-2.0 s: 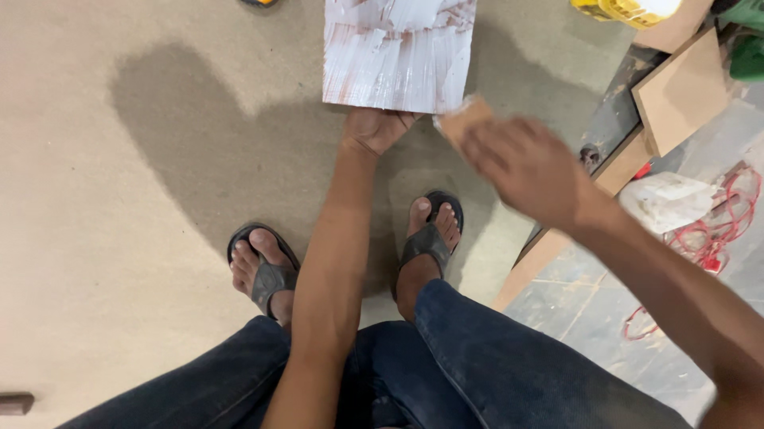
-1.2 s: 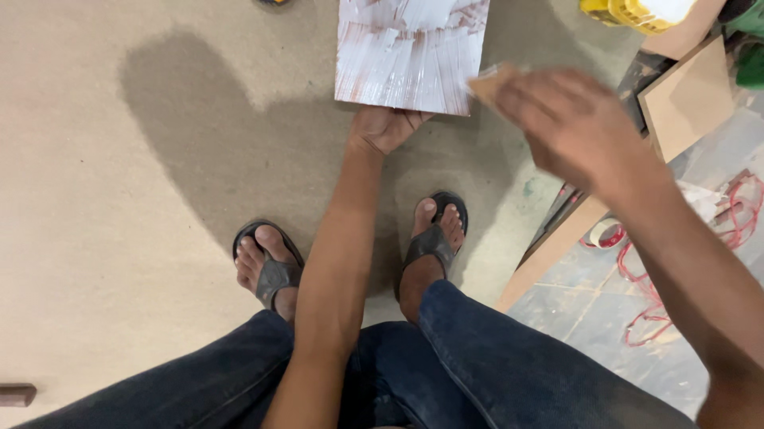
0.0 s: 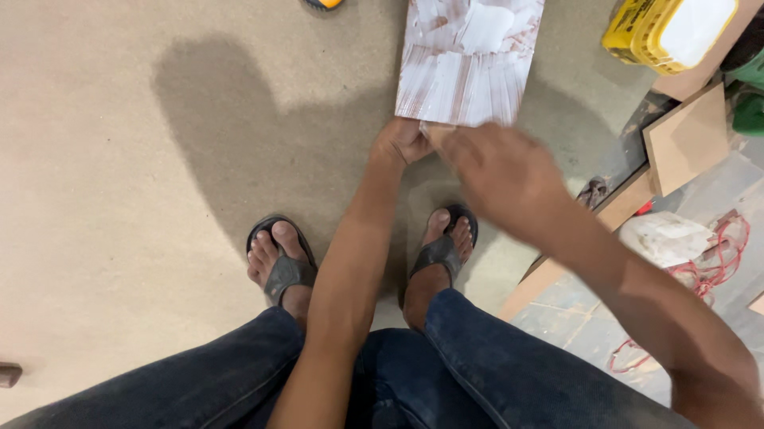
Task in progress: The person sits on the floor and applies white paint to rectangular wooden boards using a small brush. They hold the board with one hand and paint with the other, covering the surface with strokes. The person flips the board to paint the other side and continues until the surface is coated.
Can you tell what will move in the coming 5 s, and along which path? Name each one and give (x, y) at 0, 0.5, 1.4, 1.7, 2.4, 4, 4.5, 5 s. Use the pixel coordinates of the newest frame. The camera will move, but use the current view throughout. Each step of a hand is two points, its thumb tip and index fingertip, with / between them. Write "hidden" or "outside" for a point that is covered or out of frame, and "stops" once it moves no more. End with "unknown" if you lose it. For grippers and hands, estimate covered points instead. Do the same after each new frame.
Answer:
white-coated rectangular board: (469, 57) (485, 37) (494, 25) (487, 13) (472, 58) (509, 14) (507, 25) (502, 30)
small flat brown spreader: (437, 136) (436, 140) (534, 52) outside (512, 16) hidden hidden hidden
left hand: (436, 94)/(458, 94) (442, 102)/(458, 100) (453, 81)/(484, 85) (448, 81)/(482, 84) (443, 88)/(476, 94) (454, 112)/(468, 109) (459, 108)/(471, 104) (457, 107)/(473, 104)
right hand: (469, 154)/(448, 128) (462, 166)/(443, 129) (557, 60)/(542, 31) outside (525, 57)/(517, 30) unknown

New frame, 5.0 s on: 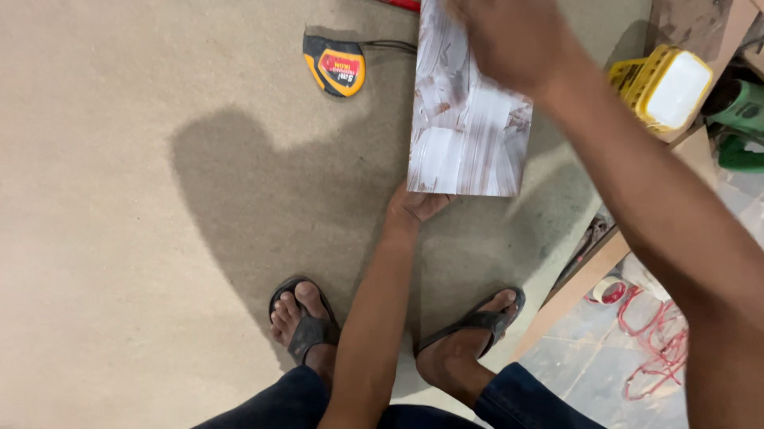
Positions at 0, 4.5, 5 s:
white-coated rectangular board: (472, 91) (403, 131) (403, 128)
small flat brown spreader: hidden (464, 236) (464, 182)
left hand: (441, 159)/(454, 155) (375, 155)/(405, 148) (377, 157)/(402, 152)
right hand: (486, 33)/(477, 23) (498, 255)/(474, 243) unknown

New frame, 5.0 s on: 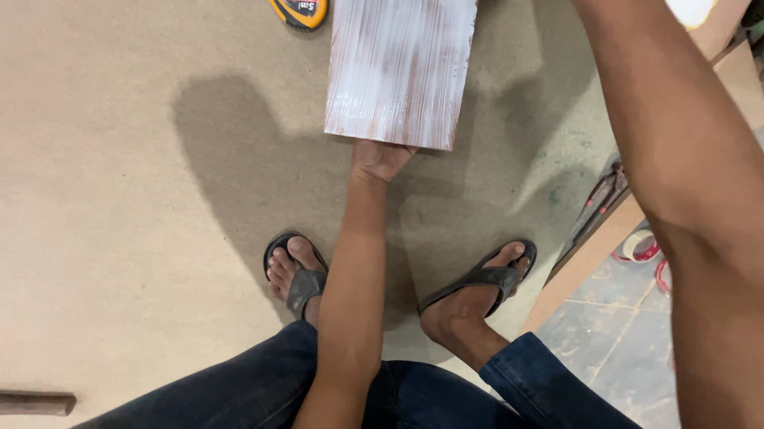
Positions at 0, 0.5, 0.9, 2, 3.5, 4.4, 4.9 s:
white-coated rectangular board: (400, 68) (397, 74) (396, 84) (408, 71) outside outside (434, 32)
small flat brown spreader: (449, 116) (442, 39) (448, 175) hidden (393, 89) (400, 156) (428, 166)
left hand: (373, 103)/(400, 96) (376, 99)/(402, 91) (374, 100)/(402, 93) (390, 104)/(413, 97) (409, 93)/(432, 82) (404, 84)/(429, 77) (396, 97)/(425, 89)

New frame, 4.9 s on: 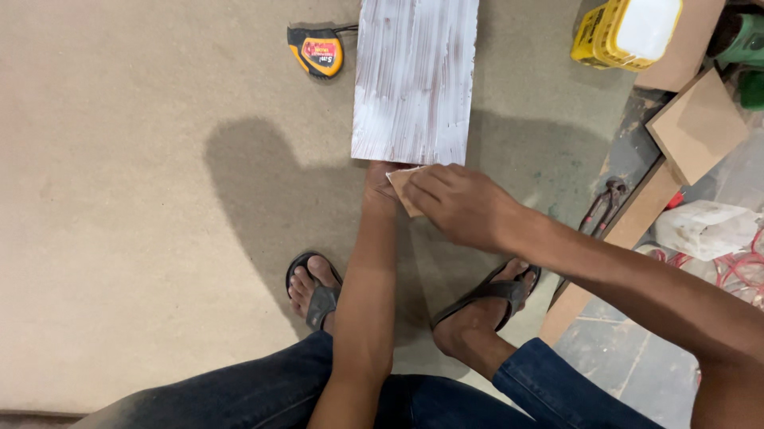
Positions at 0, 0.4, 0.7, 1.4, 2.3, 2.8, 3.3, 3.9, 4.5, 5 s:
white-coated rectangular board: (414, 76) (403, 80) (389, 88) (390, 56) (402, 67) (397, 72) (393, 72) (431, 79) (423, 81) (385, 44)
small flat brown spreader: (405, 188) (417, 174) (497, 81) hidden (509, 42) (475, 57) (509, 100) (544, 147) (480, 188) (374, 206)
left hand: (385, 132)/(410, 124) (366, 135)/(394, 121) (338, 139)/(374, 108) (335, 152)/(376, 125) (347, 144)/(389, 115) (343, 147)/(385, 122) (335, 152)/(377, 126) (361, 143)/(402, 132) (344, 142)/(363, 125) unknown
right hand: (438, 190)/(416, 172) (462, 186)/(429, 160) (535, 112)/(513, 91) unknown

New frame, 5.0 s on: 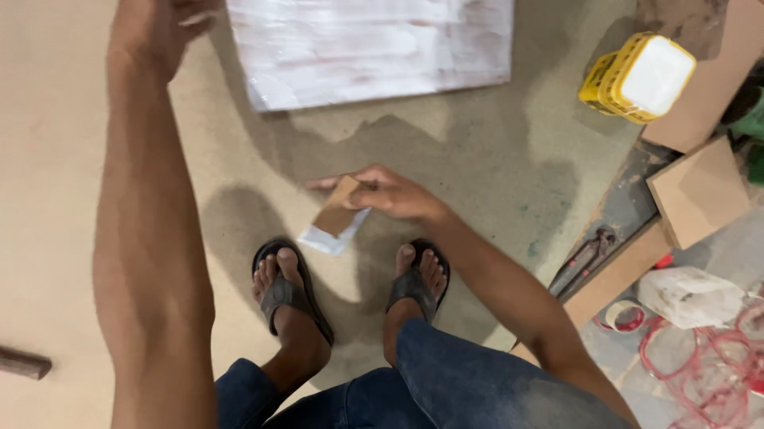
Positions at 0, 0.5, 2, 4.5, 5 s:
white-coated rectangular board: (377, 61) (347, 21) (424, 80) (393, 76) (391, 75)
small flat brown spreader: (338, 212) outside (430, 17) (434, 51) (447, 83)
right hand: (353, 204)/(342, 211) outside (442, 24)/(433, 17) (449, 72)/(442, 57) (467, 116)/(453, 91)

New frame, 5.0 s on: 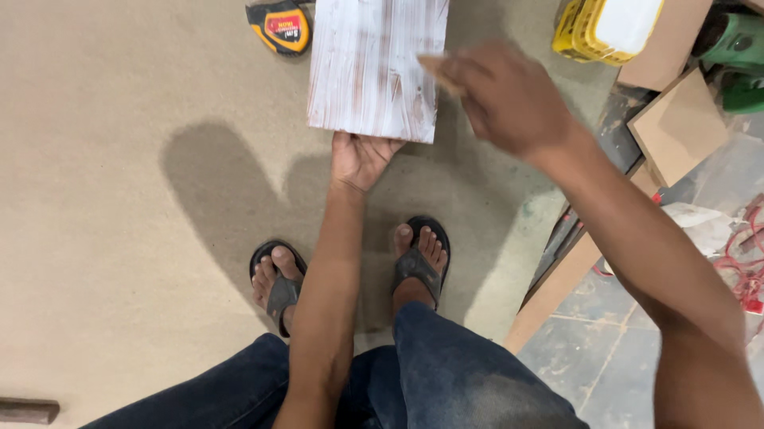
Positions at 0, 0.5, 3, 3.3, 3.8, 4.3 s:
white-coated rectangular board: (377, 64) (376, 66) (409, 49) (420, 42) outside outside
small flat brown spreader: (441, 73) (385, 8) hidden (329, 178) (507, 12) (521, 49)
left hand: (338, 116)/(376, 91) (342, 113)/(377, 98) (371, 121)/(415, 106) (376, 117)/(412, 105) (197, 95)/(235, 53) (121, 43)/(159, 10)
right hand: (466, 106)/(448, 81) (413, 51)/(405, 39) outside (354, 174)/(322, 151) (517, 23)/(515, 1) (533, 62)/(530, 49)

